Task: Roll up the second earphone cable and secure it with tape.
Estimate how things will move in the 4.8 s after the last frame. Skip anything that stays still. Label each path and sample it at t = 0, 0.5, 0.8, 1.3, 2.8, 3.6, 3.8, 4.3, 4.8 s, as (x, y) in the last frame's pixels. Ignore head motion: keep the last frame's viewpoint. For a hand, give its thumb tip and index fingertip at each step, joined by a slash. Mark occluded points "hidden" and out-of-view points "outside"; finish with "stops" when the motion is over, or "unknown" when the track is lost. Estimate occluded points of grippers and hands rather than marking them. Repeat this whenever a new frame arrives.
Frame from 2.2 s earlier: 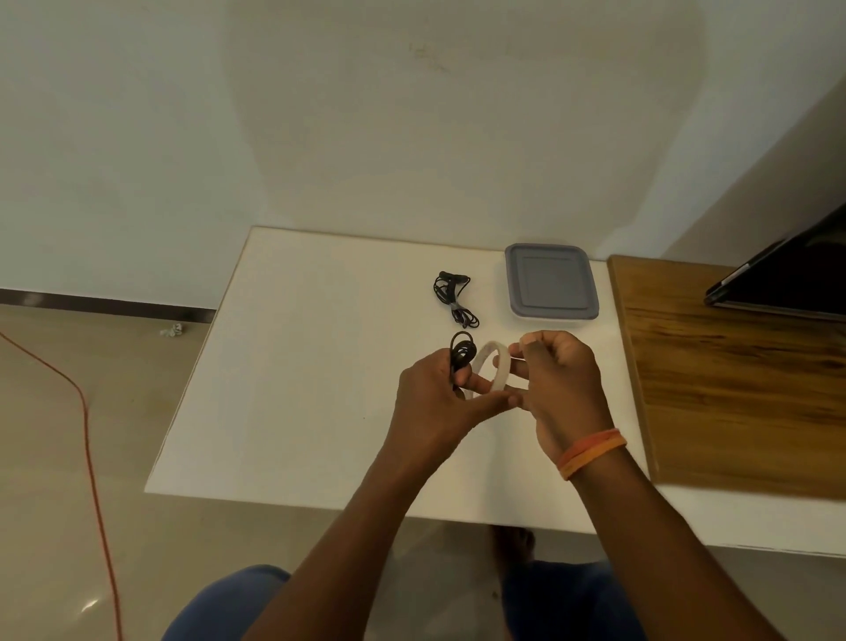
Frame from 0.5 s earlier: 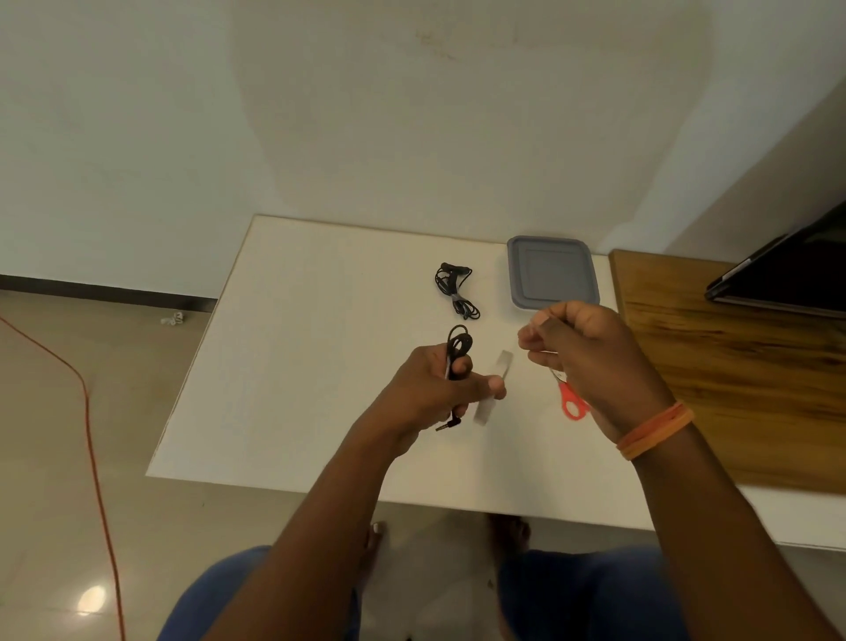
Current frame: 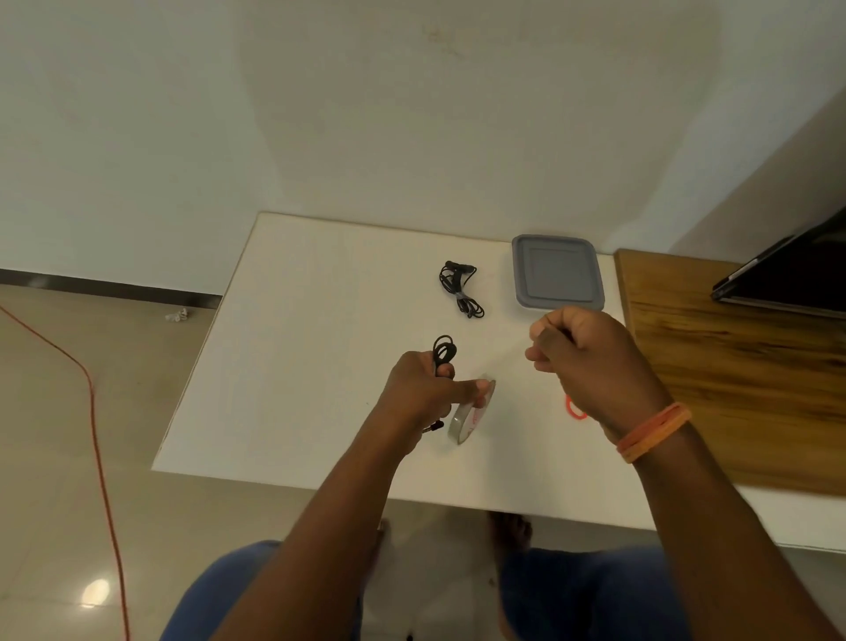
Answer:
small black coiled earphone cable: (442, 362) (437, 346) (429, 333) (465, 322) (437, 324) stops
roll of clear tape: (472, 408) (468, 391) (467, 360) (497, 378) (483, 377) (468, 384) (478, 357) (469, 377) (473, 376)
red-handled scissors: (572, 400) (572, 400) (572, 400) hidden (569, 380) (523, 372) (532, 358) (504, 374) (517, 382)
left hand: (491, 391)/(442, 379) (488, 379)/(439, 371) (472, 361)/(444, 349) (516, 349)/(487, 328) (477, 335)/(445, 344) stops
right hand: (539, 319)/(529, 333) (521, 326)/(515, 337) (529, 323)/(508, 337) (524, 308)/(503, 328) (568, 386)/(591, 395) (526, 382)/(519, 393) (529, 374)/(520, 379) (498, 390)/(496, 402) (510, 404)/(522, 413)

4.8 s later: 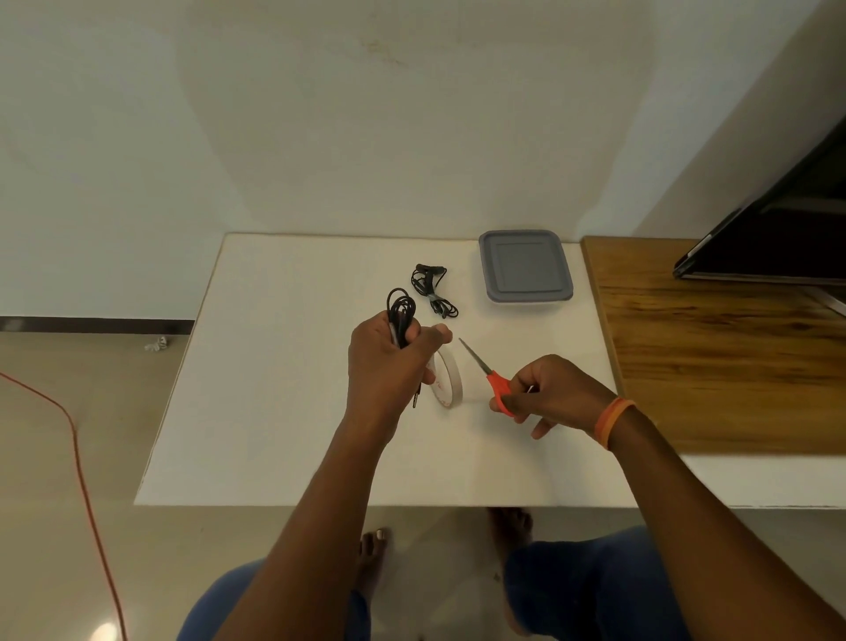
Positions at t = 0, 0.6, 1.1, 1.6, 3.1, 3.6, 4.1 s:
roll of clear tape: (446, 377) (439, 372) (442, 356) (464, 348) (547, 331) (529, 362) (519, 371)
red-handled scissors: (493, 378) (474, 383) (476, 377) (505, 371) (561, 380) stops
right hand: (488, 400)/(502, 407) (465, 407)/(505, 408) (468, 395)/(498, 409) (492, 385)/(507, 408) (579, 356)/(582, 336) (520, 401)/(527, 382) (550, 327)/(549, 320)

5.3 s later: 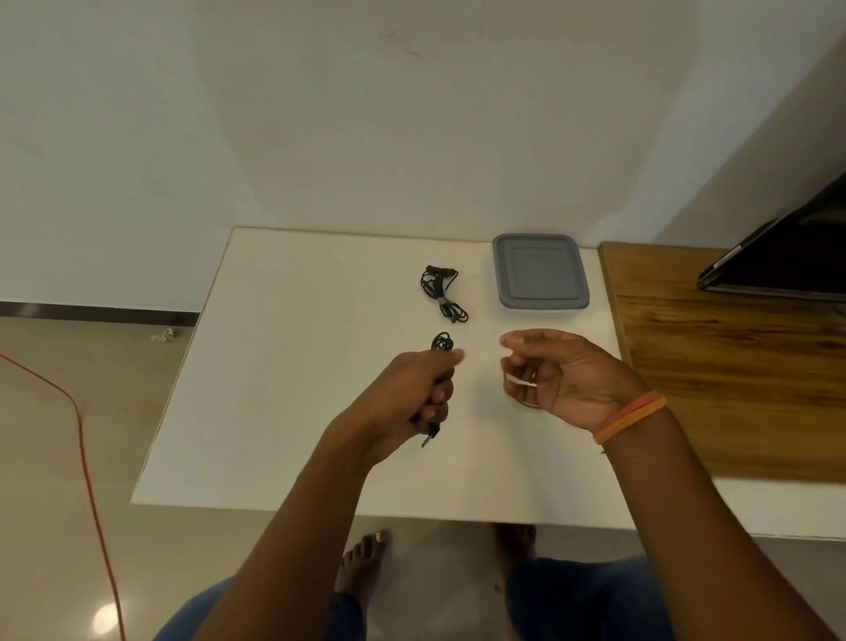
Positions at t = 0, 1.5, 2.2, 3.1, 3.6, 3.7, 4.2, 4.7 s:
small black coiled earphone cable: (440, 357) (467, 351) (458, 323) (471, 346) (469, 363) (471, 364) (468, 347) (467, 348)
left hand: (457, 354)/(437, 378) (462, 350)/(480, 370) (445, 331)/(459, 324) (447, 374)/(463, 335) (457, 382)/(467, 367) (457, 377)/(470, 361) (466, 346)/(480, 353) (462, 348)/(477, 332)
right hand: (510, 347)/(500, 343) (471, 324)/(453, 325) (456, 339)/(457, 338) (462, 359)/(457, 358) (473, 343)/(455, 372) (491, 321)/(455, 378) (482, 350)/(472, 293) (482, 338)/(469, 328)

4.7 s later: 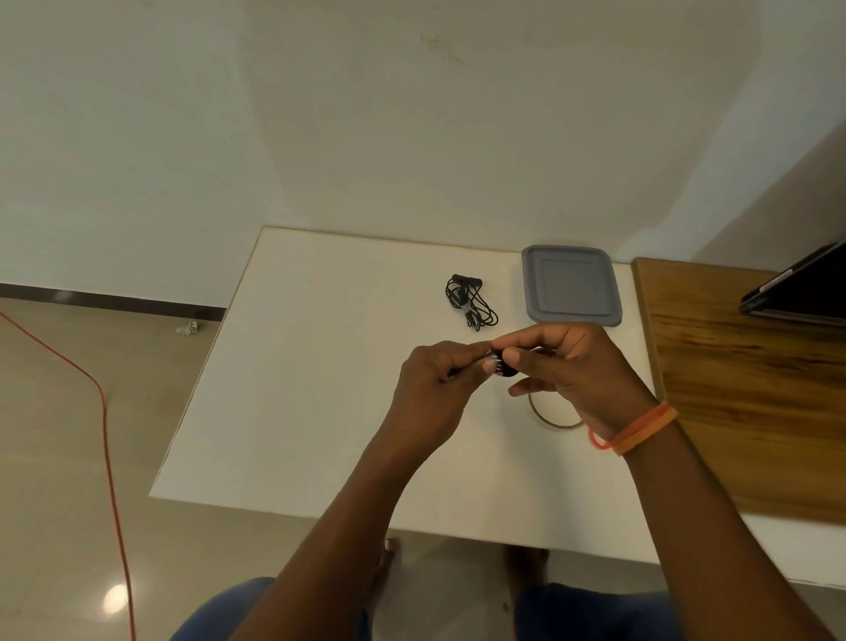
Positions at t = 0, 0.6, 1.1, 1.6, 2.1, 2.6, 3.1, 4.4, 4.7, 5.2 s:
small black coiled earphone cable: (494, 361) (495, 358) (493, 355) (478, 359) (481, 358) (479, 356) (467, 364) (465, 372) (468, 379) (457, 370)
left hand: (489, 361)/(505, 346) (482, 353)/(499, 333) (488, 346)/(500, 332) (470, 340)/(484, 341) (468, 337)/(488, 350) (471, 335)/(488, 337) (459, 349)/(465, 345) (449, 339)/(466, 374) (469, 364)/(486, 389) (463, 363)/(469, 380)
right hand: (511, 353)/(497, 341) (513, 345)/(491, 340) (501, 358)/(496, 338) (489, 370)/(488, 351) (485, 365)/(486, 349) (494, 351)/(480, 340) (480, 365)/(475, 346) (476, 363)/(470, 349) (478, 366)/(474, 349) (480, 352)/(471, 316)

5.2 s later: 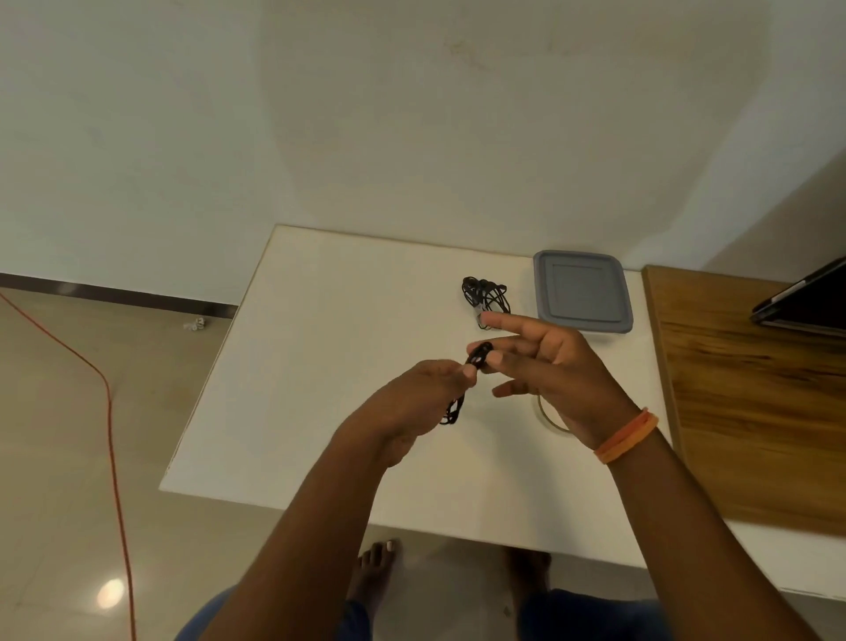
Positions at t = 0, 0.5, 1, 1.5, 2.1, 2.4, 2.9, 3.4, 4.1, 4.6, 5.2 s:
small black coiled earphone cable: (468, 373) (445, 364) (403, 354) (361, 323) stops
larger black earphone cable bundle: (485, 299) (485, 299) (485, 299) (485, 299) (476, 299) (448, 334) (467, 367) (455, 373) (470, 374) (464, 375) (458, 373)
left hand: (475, 365)/(480, 383) (445, 348)/(452, 354) (386, 358)/(387, 337) (372, 343)/(376, 332) (400, 347)/(406, 334) (415, 343)/(425, 357) (451, 344)/(467, 351) (455, 362)/(461, 357) (458, 363)/(463, 348) stops
right hand: (492, 355)/(484, 319) (446, 368)/(447, 350) (396, 355)/(403, 364) (405, 319)/(417, 319) (478, 318)/(487, 307) (462, 348)/(468, 329) (481, 380)/(482, 361) (467, 377)/(483, 364) (495, 365)/(492, 363) (488, 373)/(483, 373) (494, 356)/(483, 327)

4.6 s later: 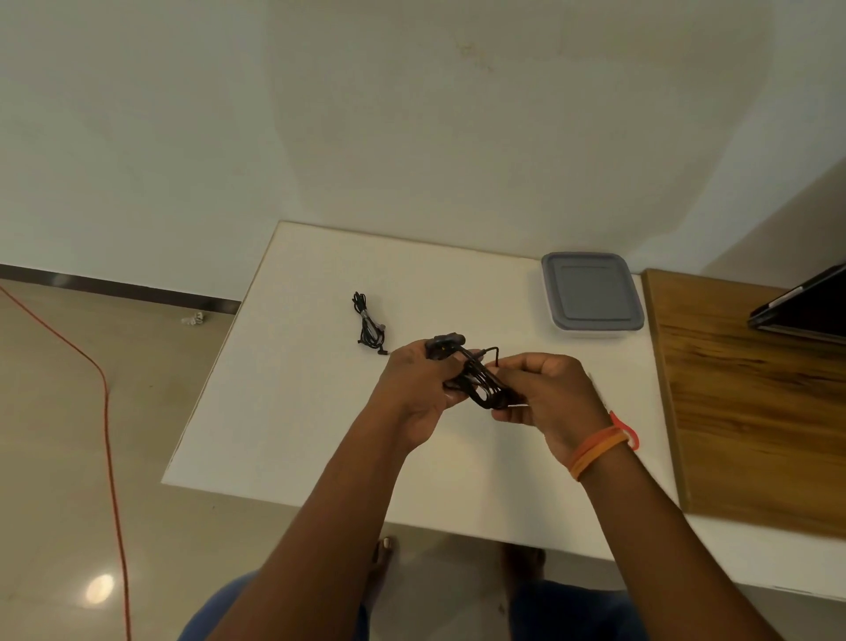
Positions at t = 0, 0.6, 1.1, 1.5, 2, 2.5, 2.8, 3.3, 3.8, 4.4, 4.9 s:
larger black earphone cable bundle: (473, 373) (469, 370) (481, 363) (478, 362) (463, 365) (464, 358) (456, 364) (467, 358) (463, 359) (477, 367) (461, 364)
left hand: (462, 361)/(468, 342) (459, 357)/(464, 342) (479, 351)/(507, 344) (484, 343)/(502, 342) (454, 339)/(473, 351) (444, 331)/(465, 331) (443, 339)/(461, 336) (453, 334)/(475, 330) (471, 347)/(470, 333) (477, 353)/(480, 333) (472, 359)/(472, 343)
right hand: (494, 371)/(489, 371) (501, 354)/(490, 326) (495, 345)/(501, 322) (494, 338)/(497, 320) (445, 402)/(465, 356) (487, 375)/(483, 347) (459, 388)/(457, 363) (481, 371)/(481, 363) (480, 370)/(481, 371) (498, 367)/(494, 368) (473, 377)/(474, 369)

